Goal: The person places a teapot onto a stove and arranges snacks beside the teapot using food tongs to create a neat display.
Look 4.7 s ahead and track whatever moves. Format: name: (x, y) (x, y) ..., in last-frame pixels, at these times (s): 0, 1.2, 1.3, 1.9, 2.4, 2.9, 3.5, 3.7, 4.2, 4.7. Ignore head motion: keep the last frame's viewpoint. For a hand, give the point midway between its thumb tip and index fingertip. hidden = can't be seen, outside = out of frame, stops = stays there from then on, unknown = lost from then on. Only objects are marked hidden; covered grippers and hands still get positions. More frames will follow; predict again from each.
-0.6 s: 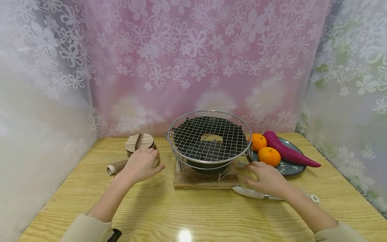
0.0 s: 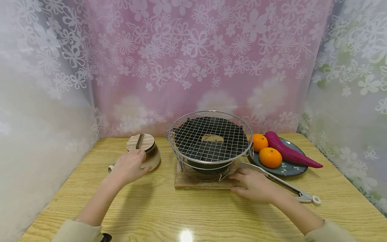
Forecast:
ceramic teapot with wooden lid: (143, 152) (143, 152) (143, 152) (143, 153) (144, 153) (144, 152) (144, 153) (142, 153) (139, 151) (137, 143)
left hand: (151, 166) (130, 166) (130, 166) (129, 166) (131, 165) (130, 166) (131, 166) (130, 166) (127, 165) (124, 159)

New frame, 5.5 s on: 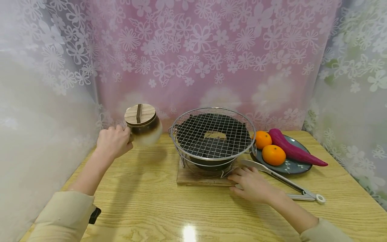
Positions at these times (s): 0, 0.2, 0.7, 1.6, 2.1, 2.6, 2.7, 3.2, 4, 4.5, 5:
ceramic teapot with wooden lid: (143, 124) (143, 121) (145, 114) (146, 108) (150, 103) (157, 99) (159, 99) (167, 98) (181, 99) (188, 102) (191, 103)
left hand: (132, 141) (132, 138) (133, 132) (136, 125) (138, 120) (147, 117) (148, 117) (156, 114) (168, 114) (176, 114) (179, 118)

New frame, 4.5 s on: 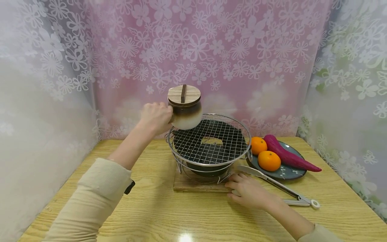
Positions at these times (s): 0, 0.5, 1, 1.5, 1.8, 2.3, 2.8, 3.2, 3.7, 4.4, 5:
ceramic teapot with wooden lid: (185, 108) (188, 109) (190, 111) (191, 112) stops
left hand: (173, 119) (176, 123) (177, 122) (178, 122) (179, 122) (181, 121) (181, 120) (182, 120) (184, 116) (193, 153) (190, 185)
right hand: (231, 190) (231, 190) (231, 190) (230, 190) (231, 190) (231, 190) (231, 190) (231, 190) (232, 190) (234, 191) (242, 186)

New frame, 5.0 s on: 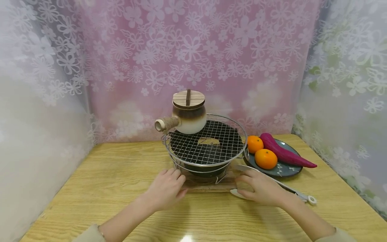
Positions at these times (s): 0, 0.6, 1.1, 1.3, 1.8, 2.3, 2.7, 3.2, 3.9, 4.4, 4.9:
white-tipped metal tongs: (282, 186) (282, 186) (282, 186) (282, 186) (282, 186) (269, 186) (269, 186) (271, 187) (280, 181) (285, 174) (289, 170)
right hand: (240, 186) (255, 184) (266, 184) (268, 186) (268, 188) (266, 190) (266, 190) (269, 189) (280, 182) (288, 175) (292, 173)

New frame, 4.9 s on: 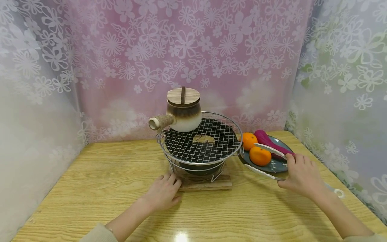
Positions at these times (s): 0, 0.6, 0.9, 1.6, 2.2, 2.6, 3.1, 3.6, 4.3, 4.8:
white-tipped metal tongs: (288, 170) (295, 167) (295, 167) (294, 167) (293, 166) (293, 166) (297, 166) (298, 166) (300, 159) (302, 156)
orange mandarin: (261, 156) (261, 156) (261, 156) (261, 156) (260, 156) (260, 155) (262, 154) (262, 153) (262, 147) (263, 143)
right hand: (286, 170) (292, 167) (293, 168) (292, 168) (291, 169) (291, 168) (294, 166) (294, 166) (295, 158) (297, 156)

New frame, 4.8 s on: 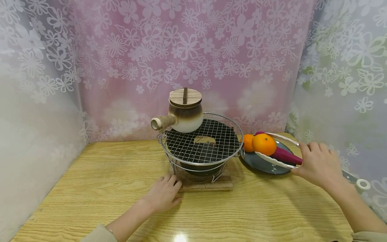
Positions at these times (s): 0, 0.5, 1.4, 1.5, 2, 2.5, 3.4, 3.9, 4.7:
white-tipped metal tongs: (303, 158) (305, 156) (305, 150) (305, 150) (302, 146) (300, 143) (295, 140) (292, 140) (280, 137)
orange mandarin: (264, 145) (265, 142) (265, 136) (265, 134) (262, 131) (259, 129) (254, 126) (249, 127) (237, 126)
right hand: (298, 157) (301, 157) (302, 151) (301, 150) (299, 147) (297, 145) (294, 142) (290, 142) (277, 139)

